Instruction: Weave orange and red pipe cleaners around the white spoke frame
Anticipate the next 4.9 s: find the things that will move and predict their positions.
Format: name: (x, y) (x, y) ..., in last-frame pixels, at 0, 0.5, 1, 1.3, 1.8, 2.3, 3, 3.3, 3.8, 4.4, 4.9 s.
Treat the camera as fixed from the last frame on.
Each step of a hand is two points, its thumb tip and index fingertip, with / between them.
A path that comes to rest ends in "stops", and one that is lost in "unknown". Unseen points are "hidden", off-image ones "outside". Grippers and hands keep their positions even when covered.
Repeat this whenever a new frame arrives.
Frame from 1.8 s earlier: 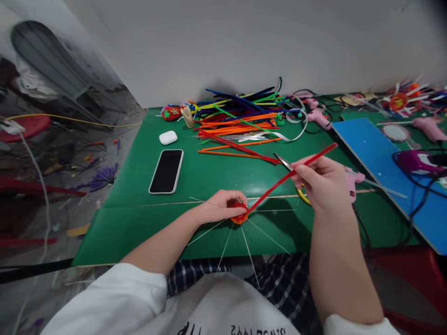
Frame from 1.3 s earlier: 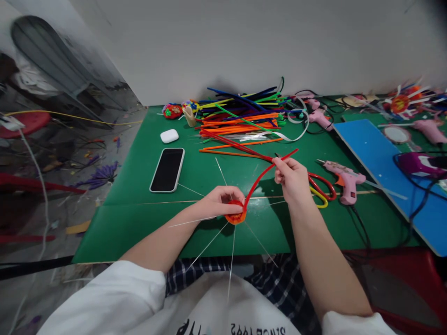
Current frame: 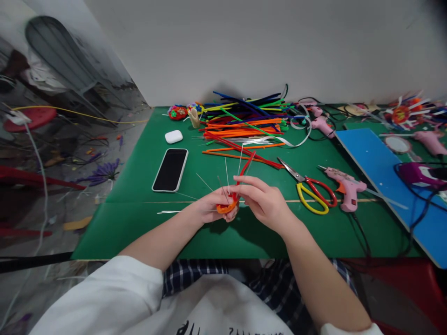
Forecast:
white spoke frame with orange woven center: (227, 205) (226, 203) (224, 196) (225, 194) (230, 188) (230, 188) (230, 190) (236, 188) (237, 194) (237, 197) (239, 203)
red pipe cleaner: (244, 172) (262, 186) (253, 194) (254, 194) (254, 193) (260, 212) hidden hidden hidden hidden (257, 200)
left hand: (234, 201)/(238, 200) (234, 198)/(237, 196) (231, 188)/(232, 187) (234, 186)/(232, 184) (234, 181)/(229, 179) (234, 181)/(232, 178) (238, 186)/(236, 182) (241, 192)/(242, 176) (243, 190)/(239, 187) (243, 192)/(238, 188) (245, 200)/(242, 196)
right hand: (246, 197)/(231, 191) (247, 193)/(235, 191) (245, 192)/(241, 193) (245, 192)/(241, 194) (241, 188)/(239, 191) (240, 186)/(237, 182) (240, 186)/(237, 186) (246, 183)/(244, 182) (244, 187)/(243, 188) (244, 190)/(243, 193) (255, 200)/(248, 205)

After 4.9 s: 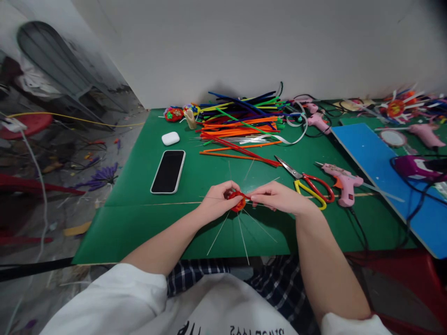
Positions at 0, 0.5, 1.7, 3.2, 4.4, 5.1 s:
white spoke frame with orange woven center: (237, 202) (229, 190) (232, 194) (237, 201) (235, 203) (242, 217)
red pipe cleaner: (255, 198) (267, 192) (287, 170) (196, 211) (209, 239) (285, 186)
left hand: (243, 198)/(240, 195) (234, 185)/(229, 182) (240, 187)/(233, 184) (245, 197)/(238, 191) (241, 208)/(243, 201) (249, 216)/(249, 215)
right hand: (253, 199)/(246, 204) (294, 188)/(289, 176) (244, 186)/(241, 188) (241, 194)/(243, 196) (235, 215)/(234, 215) (273, 196)/(274, 195)

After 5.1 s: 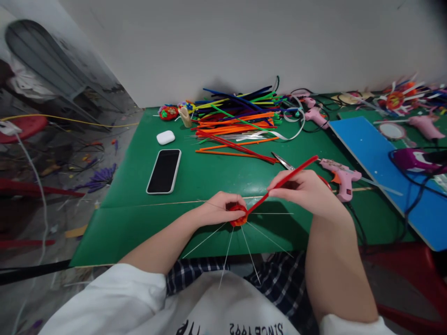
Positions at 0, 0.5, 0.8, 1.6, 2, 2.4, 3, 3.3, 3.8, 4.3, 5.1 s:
white spoke frame with orange woven center: (238, 215) (236, 211) (234, 210) (224, 204) (223, 201) (224, 195) (224, 190) (223, 188) (223, 187) (226, 187) (228, 197)
red pipe cleaner: (281, 183) (266, 175) (259, 173) (249, 195) (260, 194) (251, 191) (256, 203) (257, 207) (248, 228) (264, 217) (270, 217)
left hand: (246, 214)/(246, 213) (243, 210)/(242, 205) (242, 207)/(239, 203) (230, 199)/(230, 193) (229, 194)/(230, 191) (232, 188)/(229, 187) (231, 183)/(227, 182) (229, 181)/(225, 180) (228, 180)/(222, 182) (233, 190)/(233, 172) (235, 192)/(231, 187)
right hand: (268, 193)/(269, 192) (264, 174)/(265, 176) (255, 174)/(257, 176) (238, 192)/(228, 190) (238, 192)/(230, 189) (236, 186)/(236, 188) (237, 185)/(236, 185) (235, 186)/(233, 183) (231, 185)/(230, 182) (236, 180)/(235, 182) (237, 189)/(235, 190)

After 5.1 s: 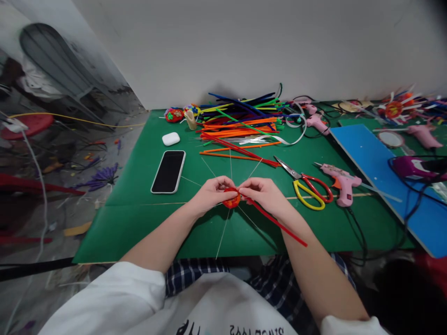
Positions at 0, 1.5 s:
red pipe cleaner: (272, 219) (264, 203)

